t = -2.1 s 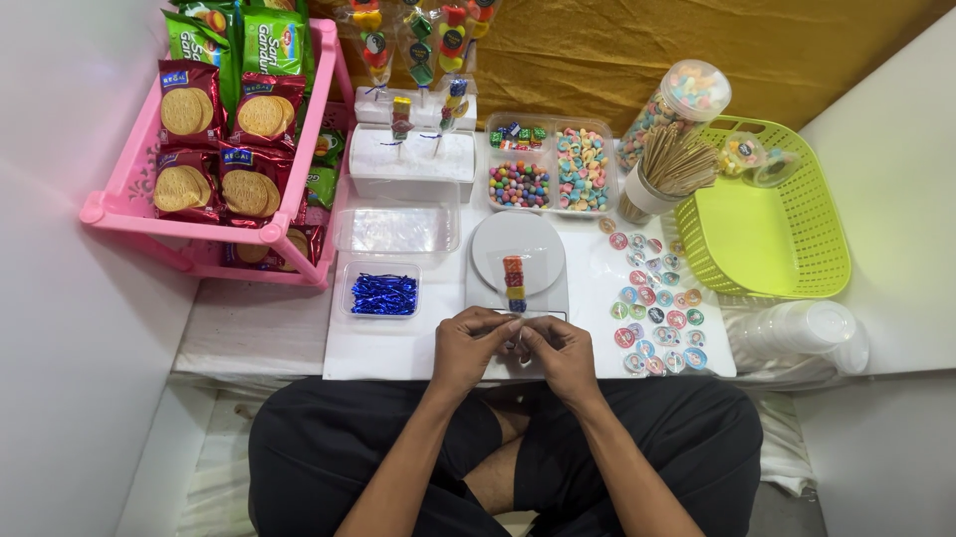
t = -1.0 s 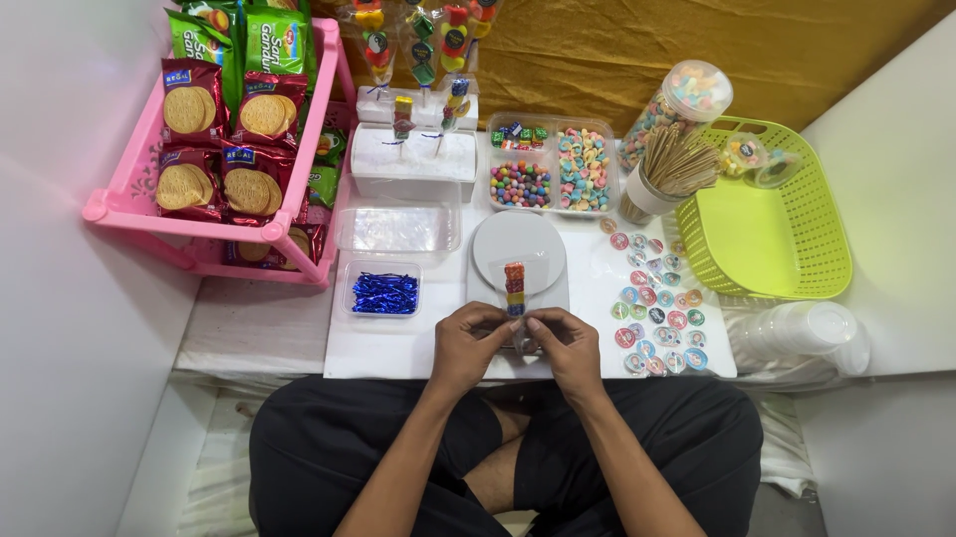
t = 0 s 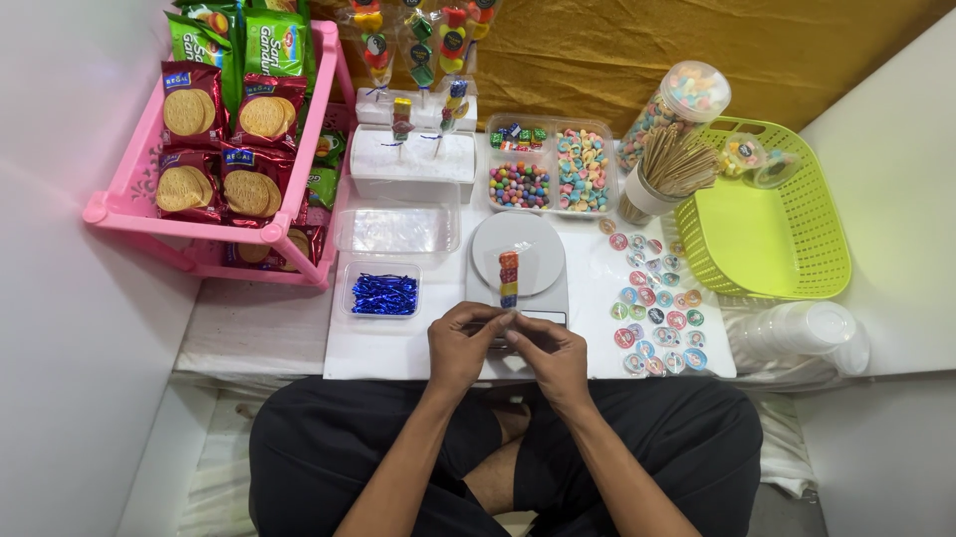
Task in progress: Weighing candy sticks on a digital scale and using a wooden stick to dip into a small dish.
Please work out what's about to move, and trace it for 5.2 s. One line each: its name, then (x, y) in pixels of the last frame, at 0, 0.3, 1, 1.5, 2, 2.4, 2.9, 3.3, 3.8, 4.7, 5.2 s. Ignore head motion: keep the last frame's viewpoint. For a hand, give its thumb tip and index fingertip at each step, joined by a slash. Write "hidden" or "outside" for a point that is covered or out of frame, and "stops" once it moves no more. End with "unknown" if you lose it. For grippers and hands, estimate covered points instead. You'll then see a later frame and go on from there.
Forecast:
wrapped gummy candy skewer: (508, 286) (511, 289) (506, 290) (510, 285) (501, 303) (499, 293) (503, 295) (511, 297) (508, 293) (491, 281) (491, 271)
left hand: (515, 318)/(507, 315) (521, 318)/(512, 314) (520, 318)/(520, 320) (522, 323)/(522, 325) (528, 340)/(523, 332) (521, 330)/(513, 329) (523, 331)/(516, 332) (520, 327)/(521, 335) (514, 322)/(515, 334) (497, 310)/(503, 315) (496, 306)/(499, 306)
right hand: (504, 336)/(513, 317) (511, 334)/(517, 320) (517, 331)/(519, 321) (514, 337)/(512, 333) (515, 343)/(516, 346) (512, 338)/(509, 344) (525, 331)/(524, 345) (517, 332)/(522, 347) (509, 337)/(504, 345) (491, 352)/(492, 353) (454, 343)/(457, 346)

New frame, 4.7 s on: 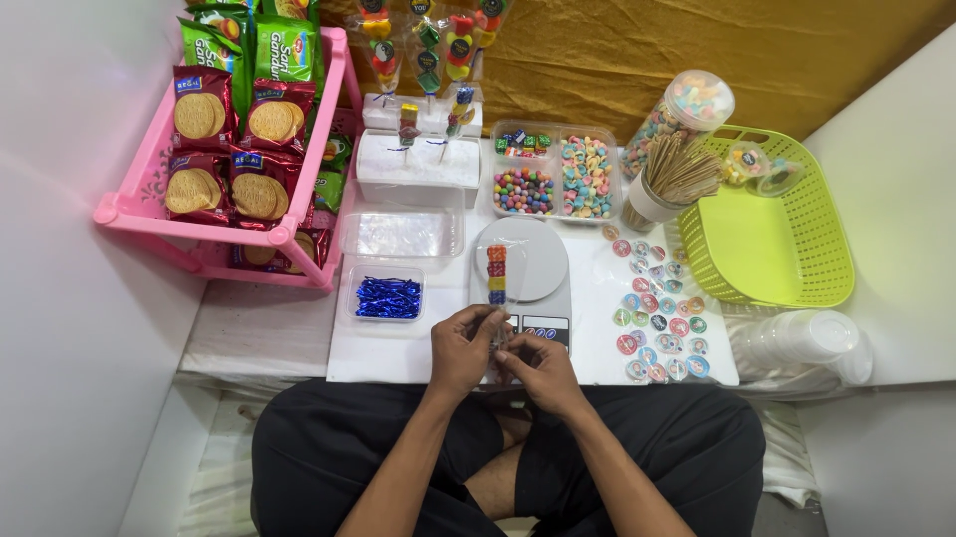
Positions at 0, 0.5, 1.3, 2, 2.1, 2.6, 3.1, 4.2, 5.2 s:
wrapped gummy candy skewer: (496, 285) (496, 276) (312, 241) (296, 240) (300, 238) (419, 250) (539, 310) (537, 299) (529, 290)
blue twist tie: hidden hidden hidden (384, 275) (382, 274) (469, 244) (506, 309) (515, 322) (509, 319)
left hand: (502, 314)/(507, 319) (500, 310)/(503, 310) (347, 271)/(354, 265) (329, 270)/(341, 265) (330, 270)/(344, 265) (427, 282)/(438, 281) (514, 331)/(521, 329) (511, 322)/(509, 318) (501, 312)/(502, 315)
right hand: (495, 356)/(496, 357) (459, 346)/(462, 349) (442, 284)/(439, 277) (414, 281)/(411, 275) (413, 280)/(408, 273) (472, 275)/(476, 267) (530, 333)/(533, 331) (527, 333)/(532, 334) (518, 332)/(516, 329)

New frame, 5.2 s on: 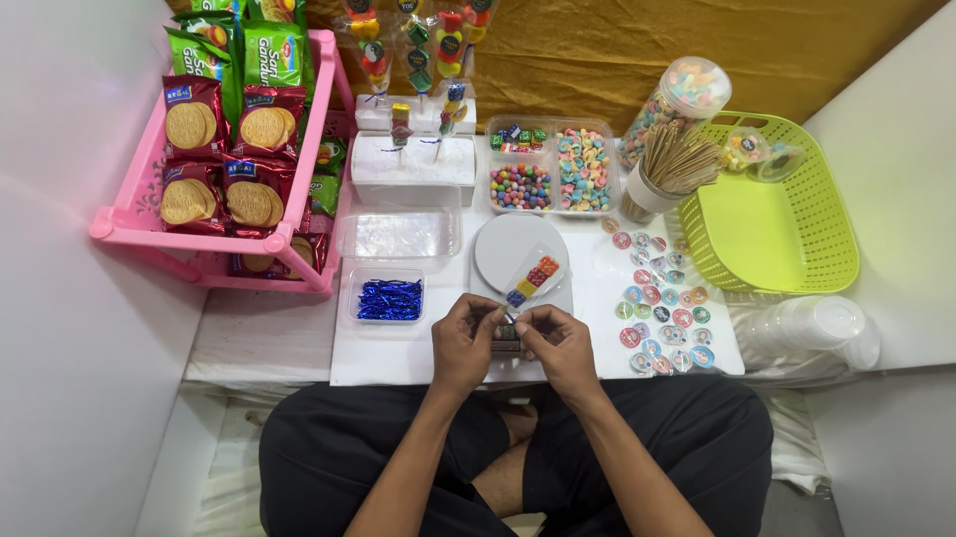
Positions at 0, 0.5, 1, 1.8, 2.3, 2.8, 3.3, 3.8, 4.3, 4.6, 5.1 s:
wrapped gummy candy skewer: (527, 286) (528, 292) (550, 313) (533, 290) (539, 292) (534, 291) (551, 305) (529, 289) (533, 292) stops
blue twist tie: (508, 316) (513, 320) (522, 329) (516, 324) (521, 322) (520, 321) (527, 328) (514, 319) (516, 321) stops
left hand: (500, 309)/(501, 312) (507, 318)/(507, 317) (522, 333)/(521, 331) (510, 317)/(507, 321) (512, 317)/(511, 320) (514, 319)/(512, 320) (524, 329)/(524, 329) (507, 318)/(508, 320) (512, 321)/(509, 324) stops
right hand: (518, 329)/(516, 326) (519, 333)/(524, 320) (517, 336)/(525, 331) (520, 327)/(517, 317) (541, 312)/(536, 309) (537, 313)/(529, 310) (531, 319)/(525, 320) (515, 332)/(515, 322) (513, 332)/(517, 328) (520, 323)/(520, 325) (522, 325)/(525, 333)

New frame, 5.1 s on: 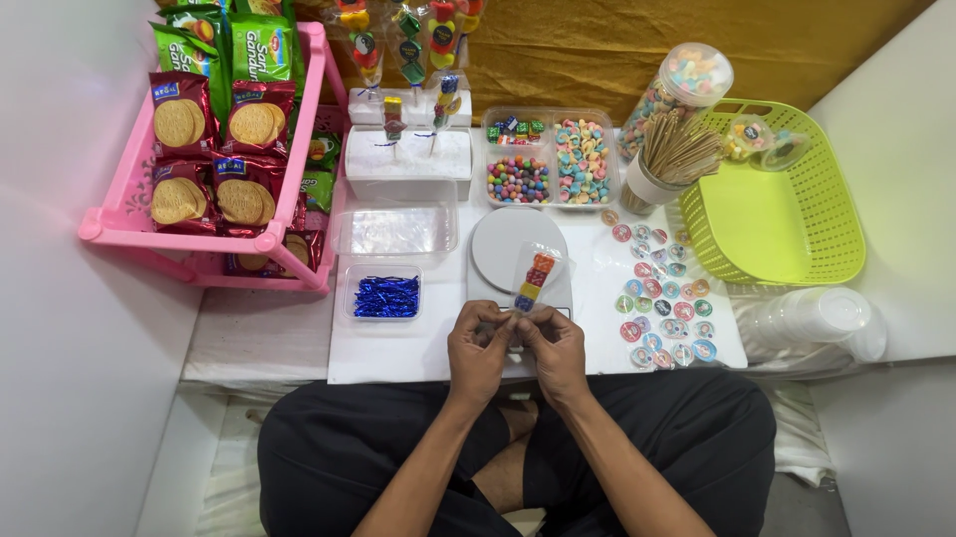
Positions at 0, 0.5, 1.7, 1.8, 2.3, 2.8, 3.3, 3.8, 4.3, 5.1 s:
wrapped gummy candy skewer: (532, 288) (537, 284) (547, 278) (548, 280) (544, 285) (537, 297) (541, 300) (547, 300) (531, 288) (537, 291)
left hand: (516, 316)/(509, 322) (520, 320)/(513, 324) (532, 325)/(525, 307) (525, 320)/(525, 312) (515, 316)/(516, 316) (504, 316)/(516, 325) (505, 316)/(512, 324) (503, 314)/(512, 325) stops
right hand: (519, 319)/(523, 327) (521, 315)/(516, 316) (532, 309)/(530, 318) (532, 308)/(530, 313) (522, 313)/(524, 313) (513, 321)/(519, 321) (509, 318)/(518, 322) (509, 328)/(512, 300) (509, 325)/(501, 323) (511, 316)/(514, 320)

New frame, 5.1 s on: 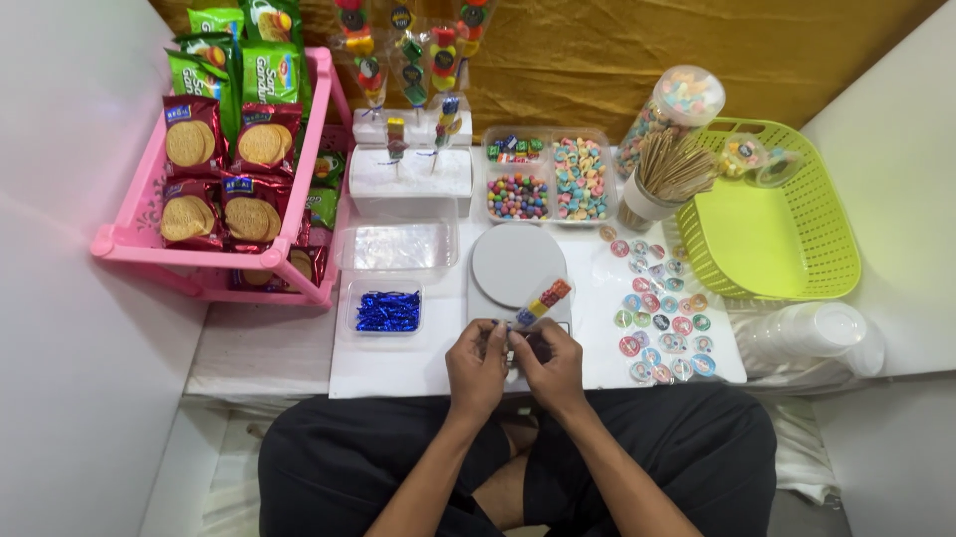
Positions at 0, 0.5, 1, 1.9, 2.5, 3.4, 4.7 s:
wrapped gummy candy skewer: (539, 307) (527, 301) (533, 310) (543, 312) (540, 304) (527, 299) (507, 322)
blue twist tie: (509, 330) (505, 331) (513, 335) (520, 337) (519, 329) (519, 327) (503, 360)
right hand: (513, 332)/(516, 336) (509, 340)/(511, 338) (519, 336)/(521, 336) (524, 331)/(533, 326) (516, 340)/(514, 335) (517, 332)/(518, 335) (526, 332)/(522, 328)

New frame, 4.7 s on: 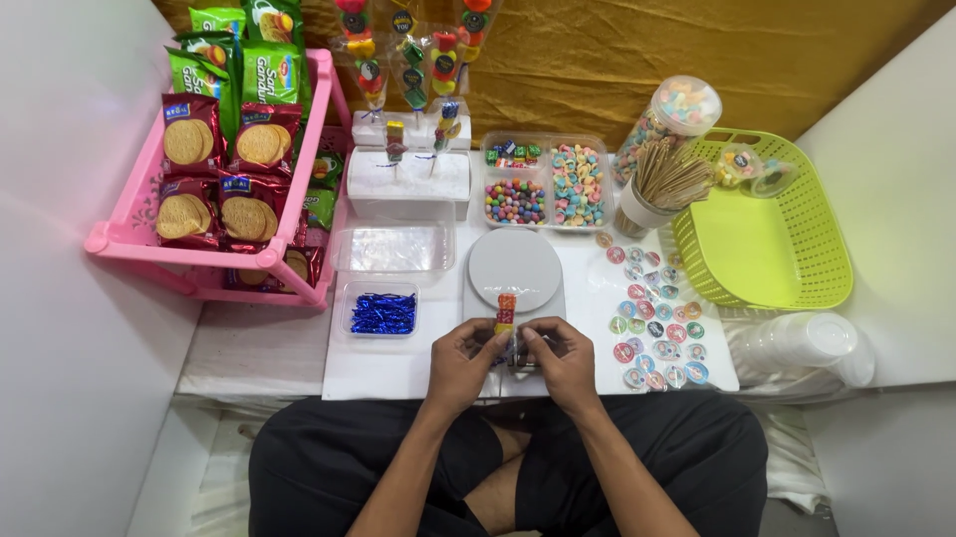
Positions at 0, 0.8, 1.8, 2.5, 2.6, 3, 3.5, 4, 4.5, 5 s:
wrapped gummy candy skewer: (505, 325) (501, 329) (472, 310) stops
blue twist tie: (500, 362) (501, 365) (479, 347) stops
left hand: (511, 335)/(506, 329) (506, 335)/(502, 327) (477, 319)/(469, 302) (482, 319)/(471, 303) stops
right hand: (524, 335)/(520, 331) (522, 335)/(518, 326) (560, 318)/(555, 309) (559, 320)/(556, 307) (595, 309)/(591, 296) (629, 315)/(636, 308) (640, 309)/(639, 305) (643, 309)/(642, 300) (650, 305)/(631, 302) (626, 299)/(629, 284)

